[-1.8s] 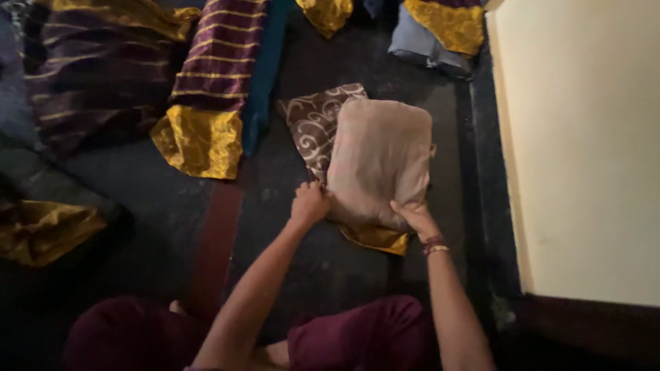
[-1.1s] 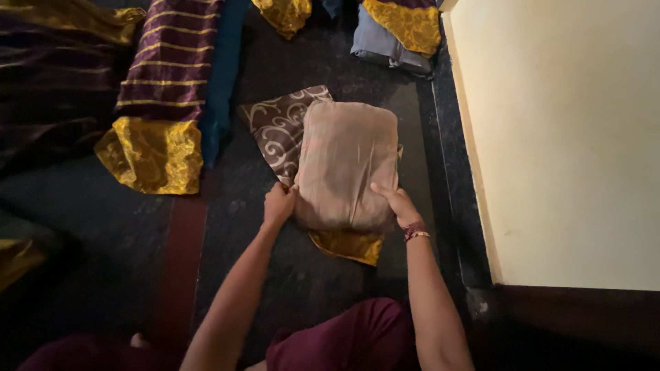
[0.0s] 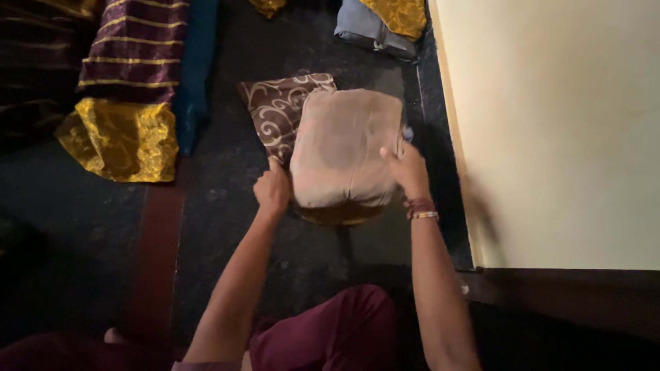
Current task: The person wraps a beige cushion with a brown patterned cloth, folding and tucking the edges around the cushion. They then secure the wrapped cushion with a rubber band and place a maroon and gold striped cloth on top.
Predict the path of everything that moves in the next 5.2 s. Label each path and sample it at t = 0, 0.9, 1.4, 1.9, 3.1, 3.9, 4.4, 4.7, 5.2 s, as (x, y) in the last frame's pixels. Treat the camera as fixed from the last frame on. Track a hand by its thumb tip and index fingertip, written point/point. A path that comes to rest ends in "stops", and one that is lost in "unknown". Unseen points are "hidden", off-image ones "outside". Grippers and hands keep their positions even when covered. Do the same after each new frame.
beige cushion: (345, 147) (446, 128) (400, 167) (409, 161) (409, 161) (397, 165) (439, 203) (363, 278) (311, 310)
brown swirl-patterned cushion cover: (276, 113) (275, 160) (271, 160) (272, 157) (318, 156) (303, 160) (304, 174) (296, 141) (312, 143)
maroon and gold striped cloth: (338, 214) (274, 235) (274, 239) (277, 230) stops
left hand: (276, 170)/(271, 161) (218, 184)/(206, 184) (234, 180)/(206, 180) (273, 222)/(271, 200) (299, 152)/(286, 148) (300, 179)/(290, 176) (302, 177)/(299, 178) (329, 163)/(325, 156) (316, 163)/(309, 162)
right hand: (384, 152)/(391, 141) (504, 98)/(499, 89) (429, 197)/(450, 187) (303, 226)/(298, 213) (409, 149)/(412, 146) (413, 157)/(416, 160) (485, 212)/(480, 199) (417, 251)/(397, 249) (358, 257)/(334, 249)

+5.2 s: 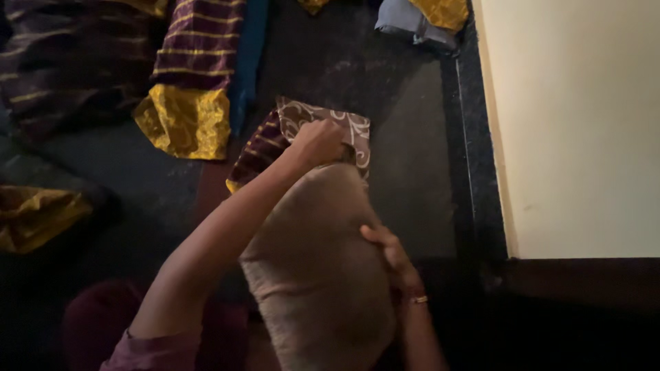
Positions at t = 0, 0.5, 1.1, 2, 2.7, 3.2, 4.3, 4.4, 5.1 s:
beige cushion: (322, 273) (316, 252) (339, 238) (347, 216) (357, 212) (356, 209) (364, 200) (360, 199) (352, 197)
brown swirl-patterned cushion cover: (335, 126) (339, 131) (332, 130) (353, 129) (356, 126) (374, 124) (382, 123) stops
left hand: (337, 144)/(332, 144) (328, 144)/(328, 145) (303, 144)/(303, 143) (349, 148)/(354, 134) (318, 124)/(320, 121) (364, 133)/(377, 111) (335, 150)/(338, 141) (340, 135)/(342, 122) (361, 118)/(366, 116)
right hand: (368, 227)/(348, 222) (371, 199)/(347, 205) (398, 196)/(370, 196) (402, 195)/(381, 193) (419, 202)/(399, 196) (417, 198)/(396, 192) (419, 196)/(405, 193) (413, 196)/(402, 195) (337, 151)/(347, 138)

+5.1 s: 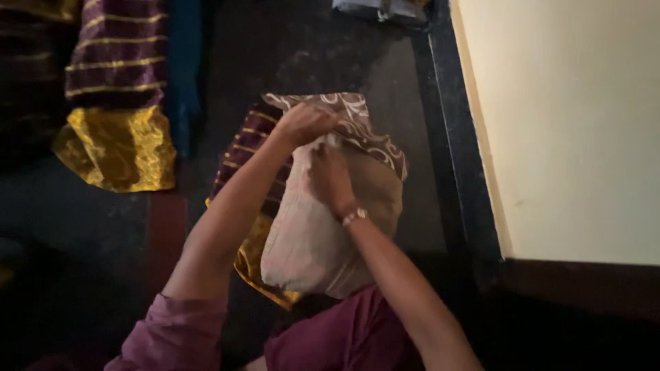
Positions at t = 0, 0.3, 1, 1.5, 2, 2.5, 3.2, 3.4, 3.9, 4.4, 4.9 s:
beige cushion: (332, 216) (330, 218) (333, 212) (335, 213) (333, 218) (331, 224) (333, 224) (332, 221) (334, 222) (332, 208) (321, 171)
brown swirl-patterned cushion cover: (349, 118) (346, 122) (337, 114) (336, 114) (327, 120) (316, 125) (319, 131) (320, 130) (308, 131) (282, 126) (331, 231)
maroon and gold striped cloth: (247, 185) (247, 185) (247, 185) (247, 185) (247, 185) (247, 185) (247, 185) (247, 185) (247, 185) (250, 227) (285, 271)
left hand: (327, 119)/(333, 116) (327, 122)/(336, 116) (326, 132)/(330, 122) (327, 135)/(329, 123) (316, 159)/(320, 143) (344, 159)/(349, 152) (343, 180)/(343, 176) (309, 158)/(312, 143) (289, 164)/(286, 150) (293, 125)/(293, 124) (281, 167)/(287, 172)
right hand: (306, 166)/(315, 148) (303, 151)/(321, 140) (330, 138)/(339, 125) (349, 145)/(348, 138) (323, 162)/(326, 165) (303, 174)/(312, 154) (326, 193)/(333, 180) (361, 181)/(356, 180) (377, 168)/(381, 153) (375, 152)/(374, 151) (384, 186)/(376, 185)

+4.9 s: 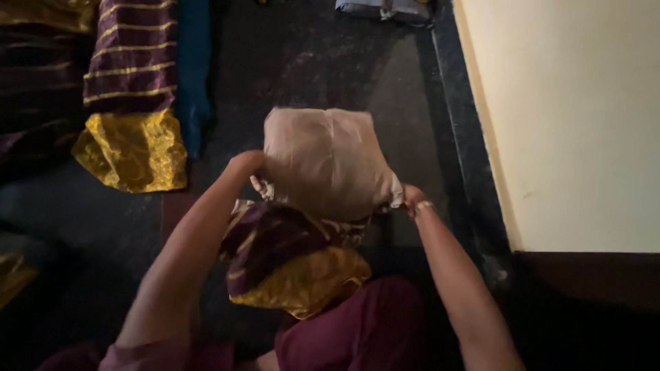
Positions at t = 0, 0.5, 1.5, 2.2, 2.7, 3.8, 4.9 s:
beige cushion: (327, 165) (317, 147) (316, 154) (321, 128) (318, 123) (316, 118) (341, 81)
brown swirl-patterned cushion cover: (335, 224) (329, 217) (316, 227) (314, 206) (302, 195) (294, 187) (321, 144)
maroon and gold striped cloth: (289, 260) (280, 287) stops
left hand: (288, 160)/(293, 165) (258, 156)/(255, 146) (323, 194)/(321, 192) (303, 184)/(305, 179) (260, 167)/(268, 153) (255, 153)/(257, 143) (267, 100)/(253, 103)
right hand: (389, 181)/(381, 180) (356, 209)/(356, 190) (287, 282)/(274, 276) (306, 211)/(312, 179) (309, 196)/(308, 175) (362, 173)/(363, 166) (409, 124)/(395, 110)

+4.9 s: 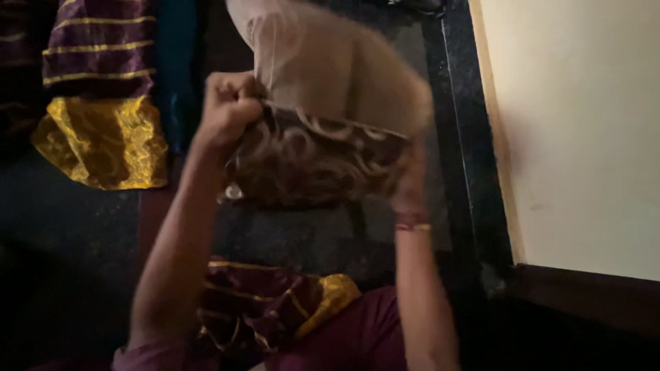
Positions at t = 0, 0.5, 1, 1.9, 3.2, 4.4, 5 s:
beige cushion: (335, 88) (343, 117) (305, 153) (311, 149) (335, 153) (317, 150) (319, 157)
brown swirl-patterned cushion cover: (315, 160) (329, 225) (301, 231) (289, 229) (294, 221) (308, 228) (336, 233)
left hand: (254, 112)/(238, 116) (273, 211)/(285, 207) (275, 205)/(290, 191) (290, 172)/(283, 171) (283, 152)/(284, 151) (379, 183)/(376, 184) (386, 184)/(376, 179)
right hand: (409, 136)/(393, 120) (390, 186)/(379, 176) (332, 190)/(332, 172) (295, 190)/(303, 174) (288, 159)/(294, 155) (391, 197)/(383, 188) (397, 181)/(393, 173)

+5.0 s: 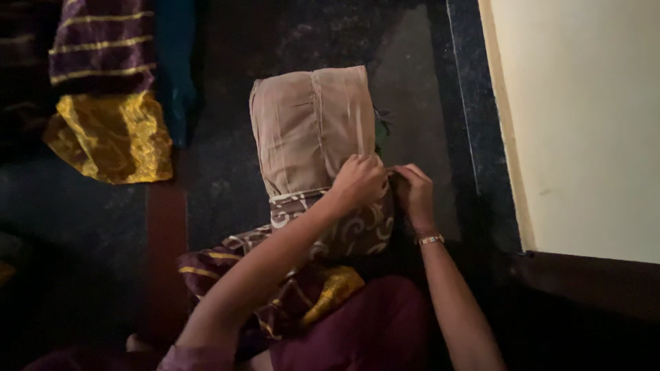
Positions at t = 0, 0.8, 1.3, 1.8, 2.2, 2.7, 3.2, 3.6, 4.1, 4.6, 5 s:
beige cushion: (318, 149) (315, 146) (314, 149) (321, 137) (378, 147) (336, 186) (330, 182) (326, 182) (327, 180) (330, 180) (331, 173)
brown swirl-patterned cushion cover: (335, 227) (338, 223) (327, 221) (324, 219) (285, 34) (334, 86) (325, 82) (335, 86) (337, 85) stops
left hand: (386, 177)/(377, 172) (376, 173)/(371, 147) (278, 217)/(265, 189) (296, 125)/(281, 101) (289, 148)/(280, 138) (295, 156)/(292, 129) (293, 131)/(292, 122) (287, 124)/(287, 112) (372, 190)/(360, 158) (390, 170)/(386, 144) (386, 173)/(381, 145)
right hand: (397, 173)/(394, 166) (383, 182)/(381, 164) (384, 167)/(381, 166) (356, 130)/(361, 111) (423, 140)/(427, 111) (409, 158)/(406, 146) (385, 135)/(385, 129) (389, 149)/(386, 141) (395, 146)/(387, 136) (390, 137)/(387, 132) (395, 144)/(392, 138)

